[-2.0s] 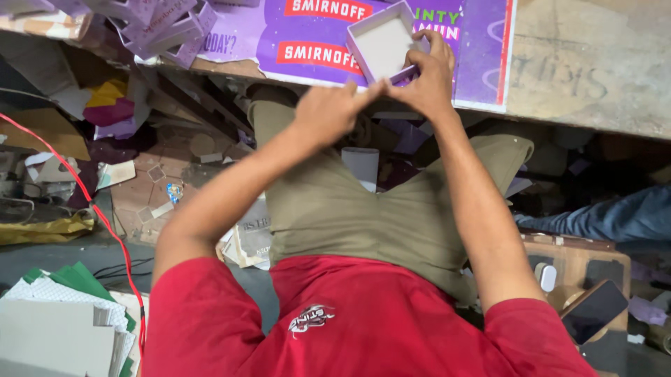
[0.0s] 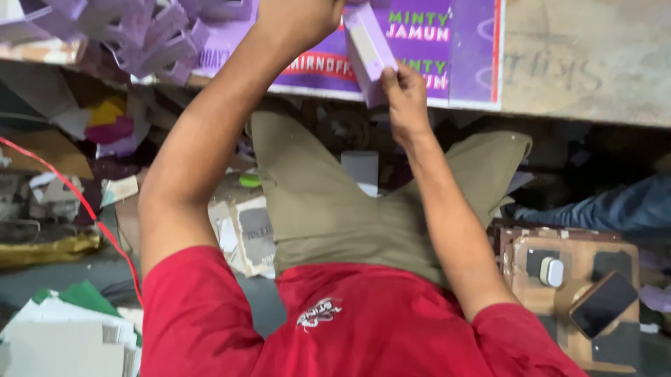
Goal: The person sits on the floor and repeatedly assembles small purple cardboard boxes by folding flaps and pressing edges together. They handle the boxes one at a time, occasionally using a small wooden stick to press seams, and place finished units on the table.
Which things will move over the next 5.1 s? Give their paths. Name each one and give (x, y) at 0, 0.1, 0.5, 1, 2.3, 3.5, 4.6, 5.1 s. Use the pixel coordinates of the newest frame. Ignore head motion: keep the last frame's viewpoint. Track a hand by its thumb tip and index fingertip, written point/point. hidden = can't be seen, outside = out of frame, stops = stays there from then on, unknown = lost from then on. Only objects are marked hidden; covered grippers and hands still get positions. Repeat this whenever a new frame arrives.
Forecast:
small purple cardboard box: (370, 52) (371, 56) (372, 49) (378, 52) (246, 41) stops
small purple cardboard box: hidden hidden hidden outside outside outside (379, 41) (380, 37)
flat wooden stick: hidden (362, 10) (380, 65) (317, 50) (265, 78) (326, 158) (357, 77) hidden
right hand: (384, 74)/(373, 65) (384, 71)/(372, 62) (387, 69)/(374, 71) (360, 88)/(365, 73) (363, 141)/(369, 126) (447, 22)/(469, 10) (403, 59)/(371, 3) (396, 43)/outside

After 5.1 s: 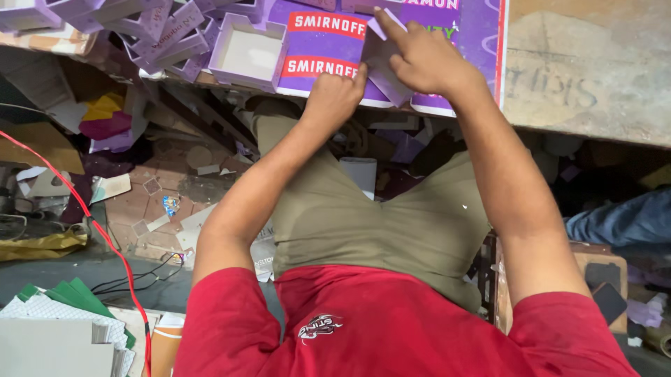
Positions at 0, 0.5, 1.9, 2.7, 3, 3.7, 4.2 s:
small purple cardboard box: (386, 58) (383, 59) (420, 58) stops
flat wooden stick: hidden hidden (348, 50) (363, 80) (374, 124) (366, 93) (362, 83)
left hand: (350, 87)/(360, 62) (353, 79)/(364, 56) (345, 59)/(360, 36) (371, 87)/(392, 60) (386, 130)/(411, 109) (401, 79)/(405, 64) (396, 75)/(401, 57)
right hand: (398, 58)/(382, 5) (395, 52)/(377, 1) (401, 96)/(430, 64) (403, 99)/(430, 85) (402, 98)/(430, 84) (403, 96)/(429, 82) (402, 97)/(433, 89)

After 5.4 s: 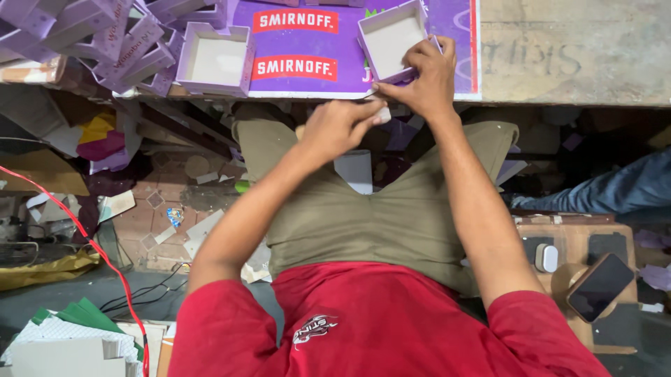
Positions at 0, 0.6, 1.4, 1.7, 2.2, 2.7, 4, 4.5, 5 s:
small purple cardboard box: (395, 42) (363, 56) (357, 54) (370, 51) (371, 32) (339, 36) (336, 38) (334, 42) (333, 33)
flat wooden stick: (346, 124) (332, 33) (333, 37) (333, 39) (311, 39) (269, 97) (268, 81) (272, 92) (277, 104)
left hand: (374, 118)/(380, 101) (339, 39)/(338, 15) outside (365, 30)/(363, 21) (325, 30)/(316, 16) (305, 69)/(305, 55) (308, 63)/(308, 55) (340, 94)/(340, 91) (324, 66)/(326, 55)
right hand: (380, 83)/(407, 69) (380, 68)/(374, 61) (377, 64)/(366, 55) (386, 63)/(372, 56) (372, 80)/(367, 72) (338, 108)/(337, 94) (352, 61)/(340, 26) (350, 71)/(336, 36) (356, 70)/(350, 30)

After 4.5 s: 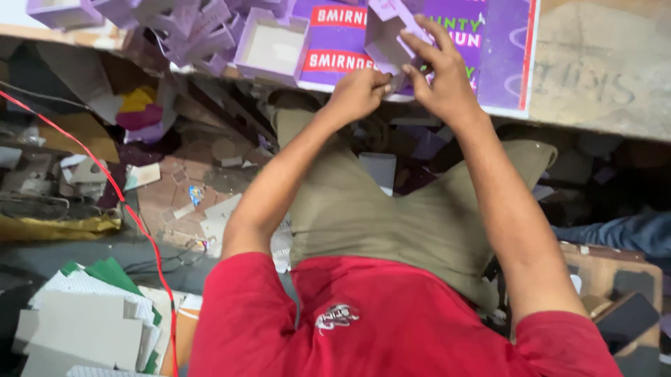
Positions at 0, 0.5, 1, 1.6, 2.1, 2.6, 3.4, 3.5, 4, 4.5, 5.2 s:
small purple cardboard box: (395, 38) (396, 25) (383, 18) (384, 20) (444, 22) (434, 37) (427, 78) (420, 73) (449, 129) (446, 152) (410, 129)
flat wooden stick: (318, 81) (322, 93) hidden hidden (361, 91) (369, 114) (363, 143) (368, 142) (401, 182) (394, 203) (358, 186)
left hand: (386, 91)/(387, 89) (375, 61)/(379, 51) (364, 54)/(370, 42) (379, 64)/(381, 65) (368, 90)/(369, 85) (380, 111)/(375, 98) (393, 133)/(414, 115) (394, 138)/(402, 119) (405, 184)/(417, 173) (394, 206)/(412, 189) (365, 185)/(377, 168)
right hand: (405, 69)/(399, 32) (411, 69)/(414, 28) (392, 41)/outside (392, 41)/outside (478, 33)/(456, 33) (454, 66)/(442, 64) (449, 102)/(463, 77) (464, 107)/(463, 85) (529, 109)/(496, 68) (512, 117)/(462, 82) (492, 120)/(440, 87)

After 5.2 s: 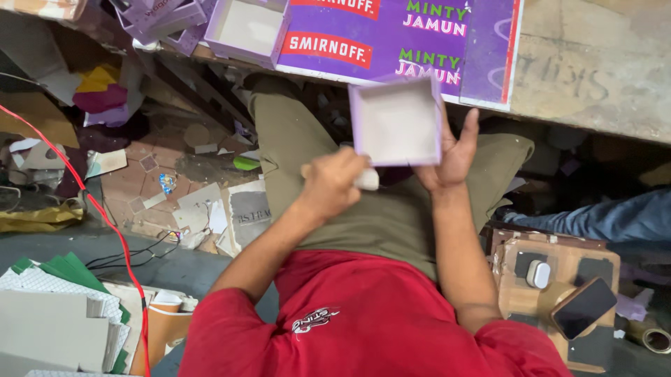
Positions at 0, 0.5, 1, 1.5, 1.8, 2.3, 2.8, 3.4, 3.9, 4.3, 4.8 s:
small purple cardboard box: (396, 123) (249, 10) (249, 12) (252, 13) (245, 7) stops
flat wooden stick: (346, 176) (230, 72) (234, 73) (232, 78) (255, 97) (366, 177) (374, 156) (390, 137) (385, 149) (385, 130) (382, 133)
left hand: (353, 175)/(366, 158) (239, 61)/(239, 48) (246, 61)/(243, 51) (246, 59)/(238, 31) (267, 75)/(251, 28) (385, 168)/(380, 146) (379, 168)/(374, 149) (373, 149)/(379, 144) (378, 157)/(380, 161) (378, 145)/(382, 147) (383, 149)/(387, 143)
right hand: (478, 112)/(428, 79) (394, 134)/(365, 130) (390, 135)/(366, 132) (389, 135)/(367, 133) (388, 135)/(367, 133) (381, 135)/(358, 142) (386, 132)/(366, 133) (407, 128)/(379, 126) (398, 129)/(375, 128) (388, 132)/(372, 133) (385, 134)/(371, 135)

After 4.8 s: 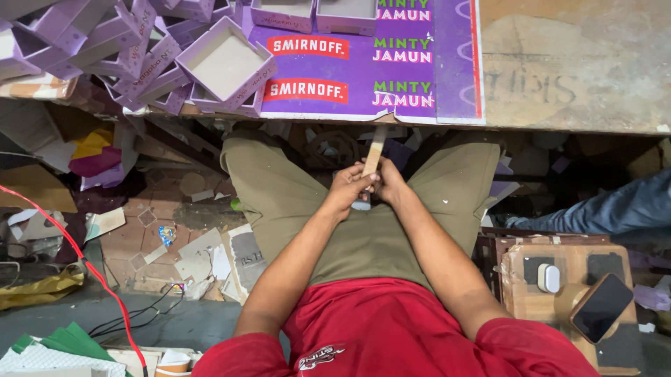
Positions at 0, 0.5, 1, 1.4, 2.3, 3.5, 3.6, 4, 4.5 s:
flat wooden stick: (372, 159) (375, 157) (373, 160) (377, 155) (382, 158) (384, 158) (386, 155) (383, 155) (381, 156)
left hand: (375, 174)/(378, 167) (376, 177)/(378, 173) (373, 175)/(377, 173) (371, 174)/(376, 169) (376, 178)/(383, 169) (377, 180)/(381, 176) (377, 180)/(380, 176) (372, 177)/(375, 175) (374, 179)/(374, 181)

